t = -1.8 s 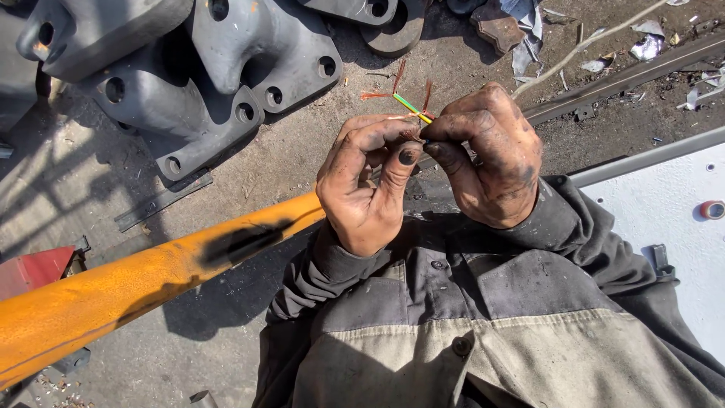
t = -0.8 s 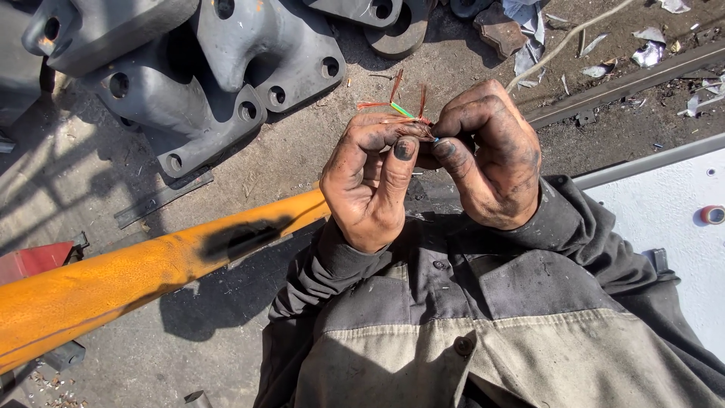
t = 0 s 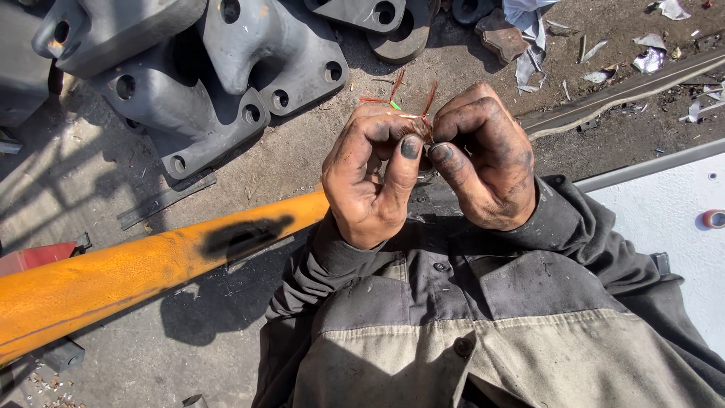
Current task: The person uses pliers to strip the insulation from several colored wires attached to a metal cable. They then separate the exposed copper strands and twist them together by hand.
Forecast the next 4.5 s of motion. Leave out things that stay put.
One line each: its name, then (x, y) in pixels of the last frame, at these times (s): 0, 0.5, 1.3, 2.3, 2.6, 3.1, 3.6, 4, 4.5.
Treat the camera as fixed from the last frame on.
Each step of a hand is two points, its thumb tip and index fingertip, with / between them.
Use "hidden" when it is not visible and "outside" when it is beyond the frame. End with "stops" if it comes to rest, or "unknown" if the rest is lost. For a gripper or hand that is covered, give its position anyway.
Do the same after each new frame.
grey three-core cable with stripped ends: (426, 126) (424, 132) (409, 125) (392, 147) (357, 166) (299, 97) outside outside hidden
left hand: (414, 144)/(412, 133) (415, 161)/(411, 146) (349, 143)/(359, 119) (343, 180)/(332, 180) (322, 191)/(314, 189) unknown
right hand: (435, 147)/(439, 139) (427, 158)/(437, 148) (421, 149)/(436, 143) (413, 142)/(409, 134) (371, 164)/(374, 147) (301, 89)/(307, 81) outside outside unknown

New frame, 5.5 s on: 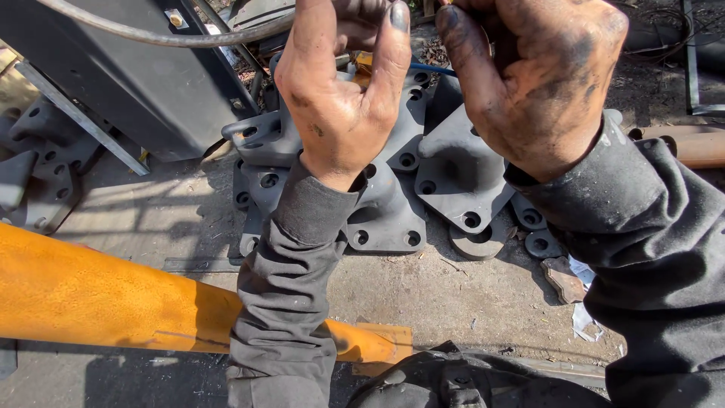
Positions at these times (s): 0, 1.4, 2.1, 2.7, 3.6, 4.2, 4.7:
grey three-core cable with stripped ends: (442, 69) (502, 110) (407, 148) (402, 210) (438, 190) (426, 192) (425, 204)
thick grey cable with colored wire ends: (244, 36) (237, 42) (373, 68) (348, 172) (354, 112) (352, 115) (357, 109)
left hand: (395, 21)/outside outside/(373, 5) (373, 30)/(373, 37) (365, 139)/(362, 138) (394, 153)/(391, 144) (384, 160)/(389, 159) (395, 148)/(398, 154)
right hand: (448, 10)/outside (512, 100)/(524, 103) (407, 134)/(416, 136) (409, 198)/(415, 200) (447, 182)/(459, 177) (439, 181)/(441, 166) (439, 172)/(440, 158)

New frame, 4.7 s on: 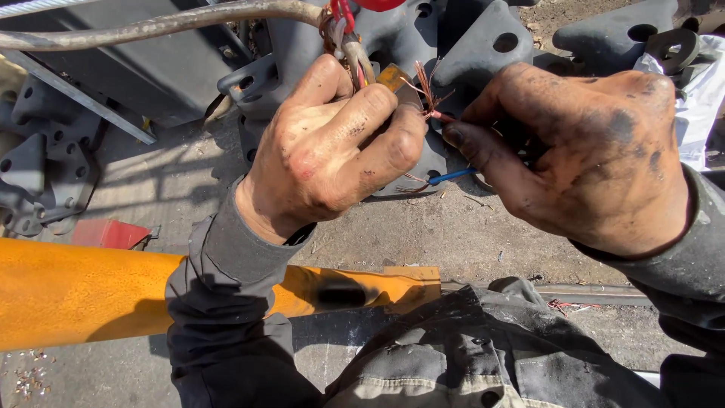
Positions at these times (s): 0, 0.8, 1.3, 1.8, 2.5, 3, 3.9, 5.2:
grey three-core cable with stripped ends: (455, 170) (497, 170) (504, 170) (498, 162) (491, 163) (493, 170) (493, 179) (506, 181)
thick grey cable with colored wire ends: (356, 57) (363, 61) (376, 57) (384, 79) (376, 87) (369, 89) (369, 90) (369, 81)
left hand: (413, 104)/(418, 115) (396, 137)/(418, 136) (411, 142)/(420, 126) (435, 143)/(451, 140) (422, 149)/(434, 140) (421, 146)/(420, 153) (404, 167)/(429, 146) (384, 174)/(422, 140)
right hand: (472, 126)/(475, 108) (445, 80)/(435, 129) (450, 90)/(447, 100) (467, 127)/(476, 135) (452, 105)/(440, 123) (442, 129)/(466, 122) (479, 143)/(427, 106) (463, 123)/(441, 115)

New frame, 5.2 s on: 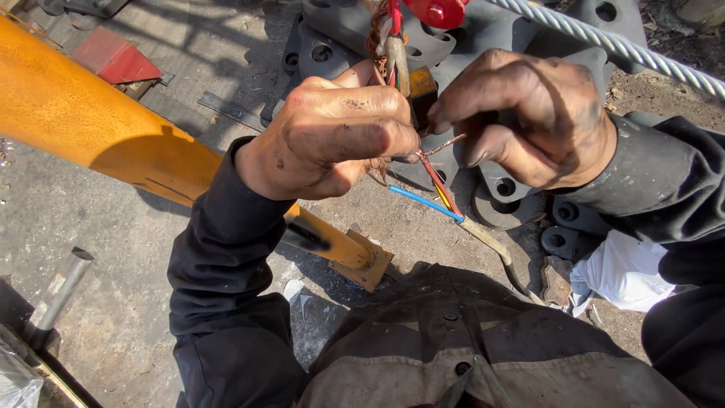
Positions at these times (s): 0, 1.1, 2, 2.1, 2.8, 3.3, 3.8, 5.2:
grey three-core cable with stripped ends: (462, 220) (475, 208) (486, 203) (488, 201) (566, 115) (653, 40) (630, 15) outside
thick grey cable with colored wire ends: (395, 57) (410, 18) outside outside outside outside outside outside
left hand: (371, 150)/(394, 142) (418, 120)/(432, 132) (429, 95)/(428, 83) (427, 91)/(437, 71) (496, 41)/outside outside (551, 22)/outside outside
right hand: (462, 147)/(450, 128) (453, 124)/(446, 133) (458, 101)/(442, 99) (465, 92)/(446, 91) (557, 57)/outside outside outside outside

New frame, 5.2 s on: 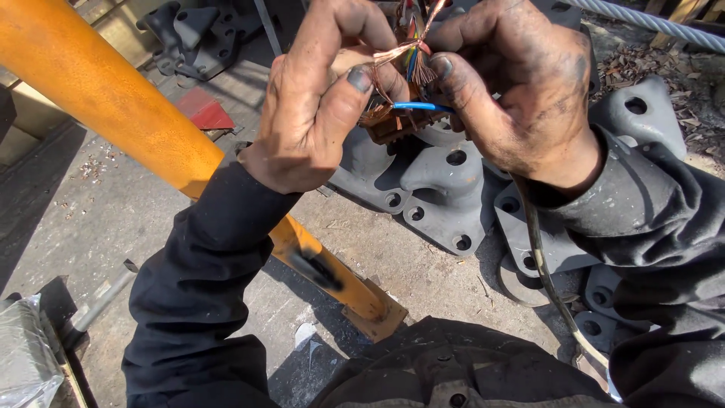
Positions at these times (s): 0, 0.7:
grey three-core cable with stripped ends: (446, 108) (413, 107)
thick grey cable with colored wire ends: (410, 18) (388, 13)
left hand: (361, 78)/(386, 37) (372, 74)/outside
right hand: (442, 61)/(446, 51) (406, 55)/(404, 42)

